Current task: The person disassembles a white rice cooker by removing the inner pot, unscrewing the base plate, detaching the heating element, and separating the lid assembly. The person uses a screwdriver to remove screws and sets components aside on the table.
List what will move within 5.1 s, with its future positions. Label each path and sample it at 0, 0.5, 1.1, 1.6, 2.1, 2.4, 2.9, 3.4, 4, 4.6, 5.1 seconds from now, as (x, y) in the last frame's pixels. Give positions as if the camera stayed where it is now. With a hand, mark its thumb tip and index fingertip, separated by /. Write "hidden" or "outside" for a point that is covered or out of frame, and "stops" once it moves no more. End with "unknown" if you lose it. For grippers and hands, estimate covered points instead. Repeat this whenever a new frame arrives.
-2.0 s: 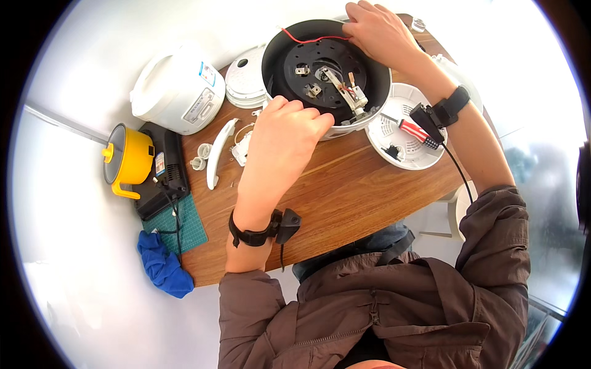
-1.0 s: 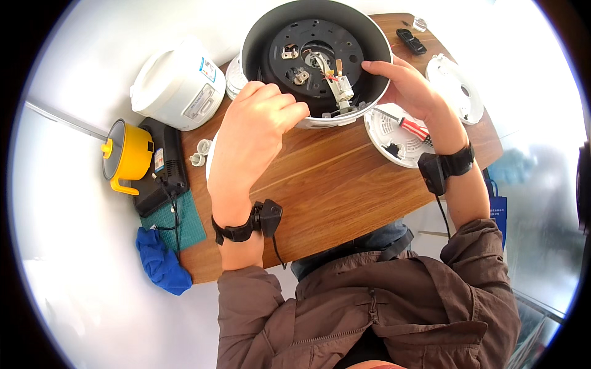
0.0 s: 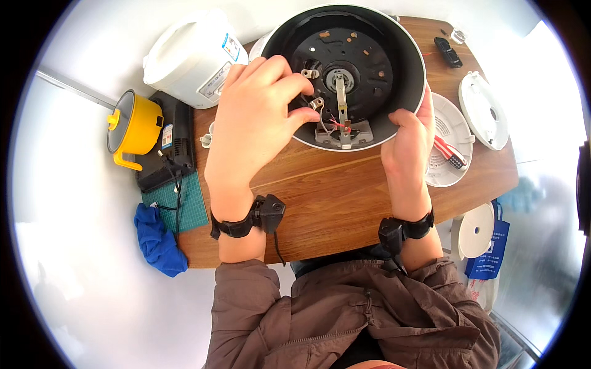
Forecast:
left hand: (306, 112)/(302, 96) (309, 106)/(305, 101) (312, 108)/(313, 101) (317, 101)/(316, 96) (317, 105)/(318, 100) (318, 107)/(320, 102) (318, 107)/(314, 100) (318, 118)/(314, 105) (328, 151)/(330, 139) (329, 151)/(333, 136) (327, 152)/(332, 134)
right hand: (392, 113)/(411, 66) (392, 115)/(406, 74) (393, 119)/(410, 75) (394, 117)/(408, 82) (395, 116)/(410, 78) stops

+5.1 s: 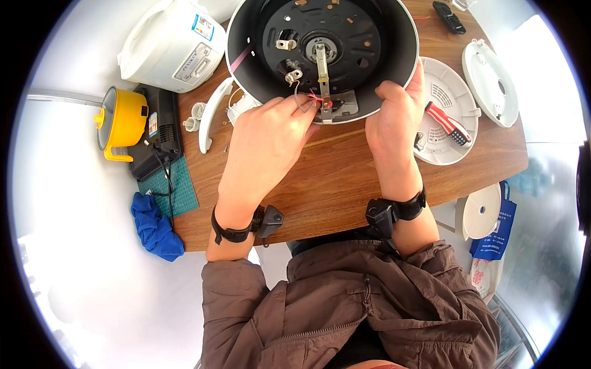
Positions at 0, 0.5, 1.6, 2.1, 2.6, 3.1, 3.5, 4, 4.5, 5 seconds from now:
left hand: (307, 127)/(310, 107) (307, 128)/(310, 107) (310, 131)/(304, 114) (307, 131)/(304, 113) (300, 124)/(305, 112) (297, 118)/(306, 110) stops
right hand: (379, 83)/(397, 40) (379, 85)/(394, 44) (377, 87)/(390, 44) (376, 86)/(390, 43) (380, 85)/(392, 48) stops

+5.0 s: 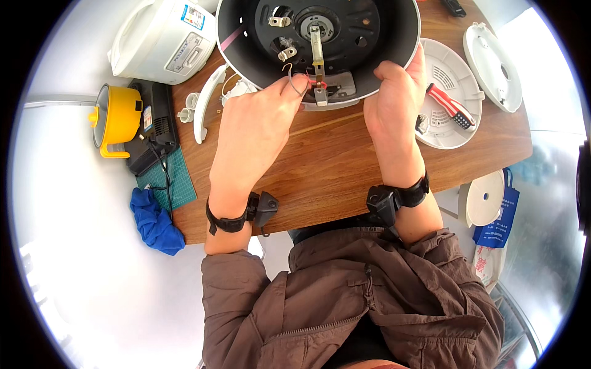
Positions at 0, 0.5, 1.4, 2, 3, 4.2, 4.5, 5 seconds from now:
rice cooker body with black interior: (318, 33) (315, 20) (311, 28) (322, 23) (309, 26) (304, 35) (306, 41) (307, 40)
stars-and-stripes screwdriver: (441, 98) (441, 98) (441, 98) (441, 98) (441, 98) (441, 96) (488, 82) (315, 43)
white control panel: (329, 107) (327, 93) (313, 108) (303, 93) (267, 93) (249, 99) (244, 101) (251, 96)
left hand: (290, 101)/(298, 86) (294, 108)/(299, 97) (296, 122)/(296, 117) (277, 90)/(270, 71) (229, 68)/(254, 53) (209, 80)/(236, 59) (207, 76)/(233, 56) (218, 75)/(242, 56)
right hand: (378, 66)/(391, 30) (369, 52)/(387, 18) (362, 67)/(394, 33) (366, 57)/(396, 30) (335, 99)/(374, 61) (456, 117)/(456, 95) (494, 99)/(495, 74) (359, 27)/(329, 11)

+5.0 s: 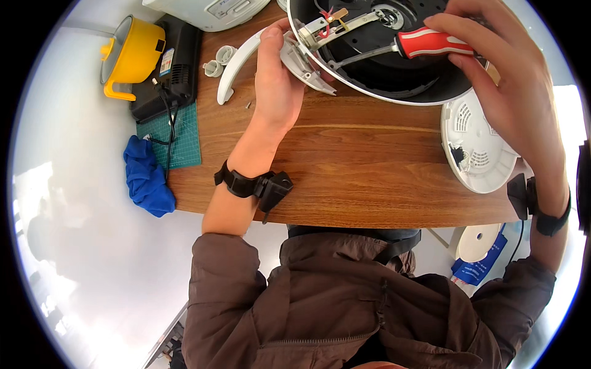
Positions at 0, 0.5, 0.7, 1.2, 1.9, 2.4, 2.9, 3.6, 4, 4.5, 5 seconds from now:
rice cooker body with black interior: (388, 33) (391, 34) (388, 35) (390, 35) (399, 37) (393, 37) (392, 36) (401, 34) (394, 29) (398, 29) (399, 29)
stars-and-stripes screwdriver: (414, 44) (408, 42) (410, 43) (411, 41) (410, 35) (406, 41) (394, 37) (406, 38) (405, 40) stops
white control panel: (303, 68) (315, 73) (314, 74) (316, 74) (316, 73) (312, 75) (311, 77) (316, 72) stops
left hand: (273, 33)/(306, 22) (285, 34)/(326, 24) (283, 35)/(328, 28) (284, 37)/(329, 29) (287, 35)/(331, 23) (284, 34)/(327, 29) (287, 38)/(330, 34) (291, 32)/(337, 35) (287, 37)/(331, 34) (291, 37)/(333, 30) (293, 36)/(335, 33)
right hand: (463, 53)/(447, 23) (451, 52)/(432, 25) (453, 55)/(432, 25) (453, 51)/(434, 24) (463, 47)/outside (440, 47)/(430, 19) (433, 34)/(406, 2) outside/(431, 13) (414, 9)/(437, 16) (448, 43)/(429, 15) (450, 47)/(427, 16)

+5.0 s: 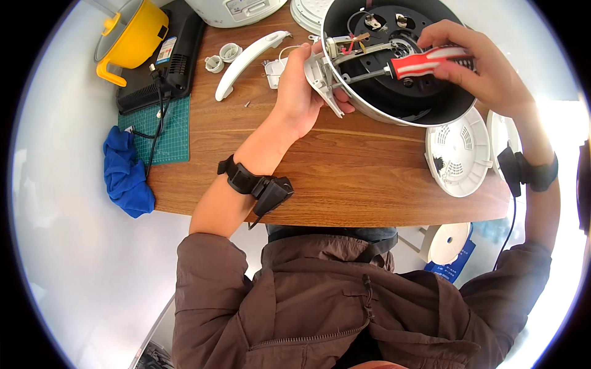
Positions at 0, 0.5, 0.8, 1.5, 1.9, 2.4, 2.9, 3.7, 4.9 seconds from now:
left hand: (307, 45)/(342, 48) (310, 46)/(341, 47) (309, 45)/(339, 46) (310, 44)/(340, 46) (306, 44)/(346, 58) (310, 45)/(338, 47) (305, 45)/(343, 63) (310, 44)/(348, 62) (307, 42)/(343, 61)
right hand: (443, 74)/(430, 47) (446, 78)/(434, 48) (446, 78)/(431, 50) (448, 72)/(437, 41) (450, 77)/(433, 46) (445, 67)/(428, 31) (438, 74)/(430, 42) stops

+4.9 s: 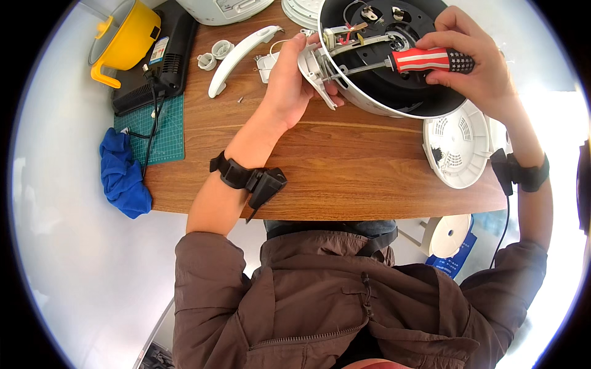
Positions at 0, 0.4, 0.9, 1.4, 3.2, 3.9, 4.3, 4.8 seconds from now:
rice cooker body with black interior: (395, 48) (398, 48) (400, 52) (400, 52) (401, 53) (405, 46) stops
stars-and-stripes screwdriver: (406, 61) (416, 59) (498, 79) (368, 128) (333, 114) (342, 98) (352, 98) (360, 99)
white control panel: (314, 74) (315, 73) (318, 77) (319, 77) (320, 73) (319, 55) (325, 58) (327, 58)
left hand: (299, 35)/(336, 53) (301, 34)/(337, 54) (305, 33)/(335, 46) (308, 31)/(334, 38) (331, 90)/(320, 21) (323, 83)/(335, 70) (336, 82)/(349, 73) (330, 83)/(349, 69)
right hand: (431, 63)/(425, 30) (446, 77)/(438, 48) (509, 104)/(475, 93) (363, 147)/(370, 125) (338, 119)/(340, 82) (348, 99)/(351, 80) (361, 99)/(360, 81) (362, 100)/(362, 82)

